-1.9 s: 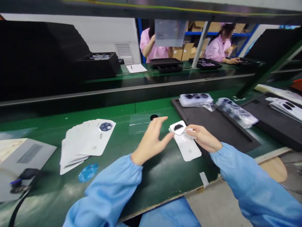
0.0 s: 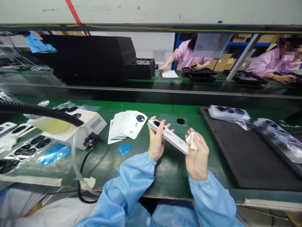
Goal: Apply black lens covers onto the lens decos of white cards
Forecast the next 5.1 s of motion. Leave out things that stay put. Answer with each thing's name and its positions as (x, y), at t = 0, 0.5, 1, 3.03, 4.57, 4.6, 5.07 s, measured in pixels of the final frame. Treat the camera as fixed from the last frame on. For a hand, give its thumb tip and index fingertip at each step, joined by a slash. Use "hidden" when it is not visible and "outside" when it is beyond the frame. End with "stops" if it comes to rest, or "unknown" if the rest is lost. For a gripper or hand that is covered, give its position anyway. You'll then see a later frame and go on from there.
stack of white cards with black lens covers: (168, 136) (168, 139) (167, 103) (182, 106) stops
white card with lens deco: (135, 125) (135, 125) hidden (163, 161) (161, 149) (160, 151) (163, 160)
small white wiping cloth: (193, 141) (183, 146) (194, 133) (180, 140) hidden hidden (158, 161)
left hand: (163, 122)/(154, 116) (164, 120)/(167, 122) (171, 94)/(170, 95) (161, 140)/(160, 134) (161, 140)/(158, 143) (161, 140)/(158, 143) (160, 142)/(161, 144)
right hand: (194, 134)/(193, 133) (179, 141)/(176, 139) (191, 130)/(188, 131) (176, 138)/(175, 138) (149, 167)/(149, 163) (149, 167)/(149, 163) (154, 162)/(152, 164)

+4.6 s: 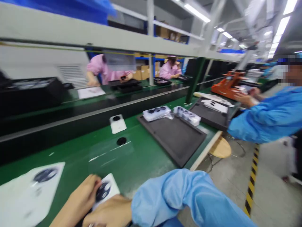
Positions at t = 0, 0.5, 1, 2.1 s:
white card with lens deco: (104, 199) (108, 209) (105, 212) (105, 208)
small white wiping cloth: hidden (98, 224) (99, 222) (104, 210)
left hand: (99, 183)/(98, 190) (97, 189)/(100, 191) (91, 197)/(91, 202) outside
right hand: outside outside outside (91, 226)/(96, 219)

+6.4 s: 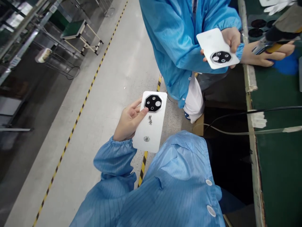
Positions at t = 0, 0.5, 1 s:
white card with lens deco: (150, 122) (260, 189) outside
left hand: (152, 109)/(150, 99) (269, 182)/(269, 161) outside

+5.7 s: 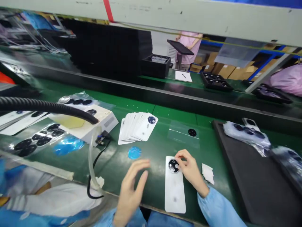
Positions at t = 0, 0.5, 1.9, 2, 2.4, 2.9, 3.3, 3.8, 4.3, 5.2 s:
left hand: (150, 172)/(152, 166) (173, 179)/(171, 159) unknown
right hand: (176, 157)/(177, 160) (174, 164)/(171, 168) (174, 172)/(168, 168) (174, 171)/(168, 168) (175, 166)/(171, 166) (191, 164)/(186, 162) (204, 170)/(201, 165) (181, 177)/(175, 172) stops

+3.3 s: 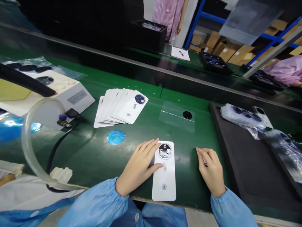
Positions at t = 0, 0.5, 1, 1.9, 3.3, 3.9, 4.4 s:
right hand: (198, 154)/(195, 150) (173, 162)/(166, 157) (172, 161)/(163, 155) (174, 161)/(165, 156) (172, 162)/(163, 158) (172, 155)/(165, 152) (169, 156)/(161, 152)

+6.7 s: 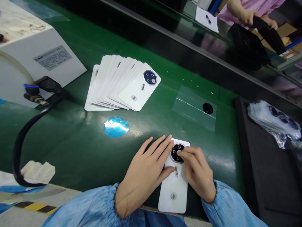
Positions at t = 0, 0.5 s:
right hand: (189, 157)/(179, 153) (214, 144)/(211, 142)

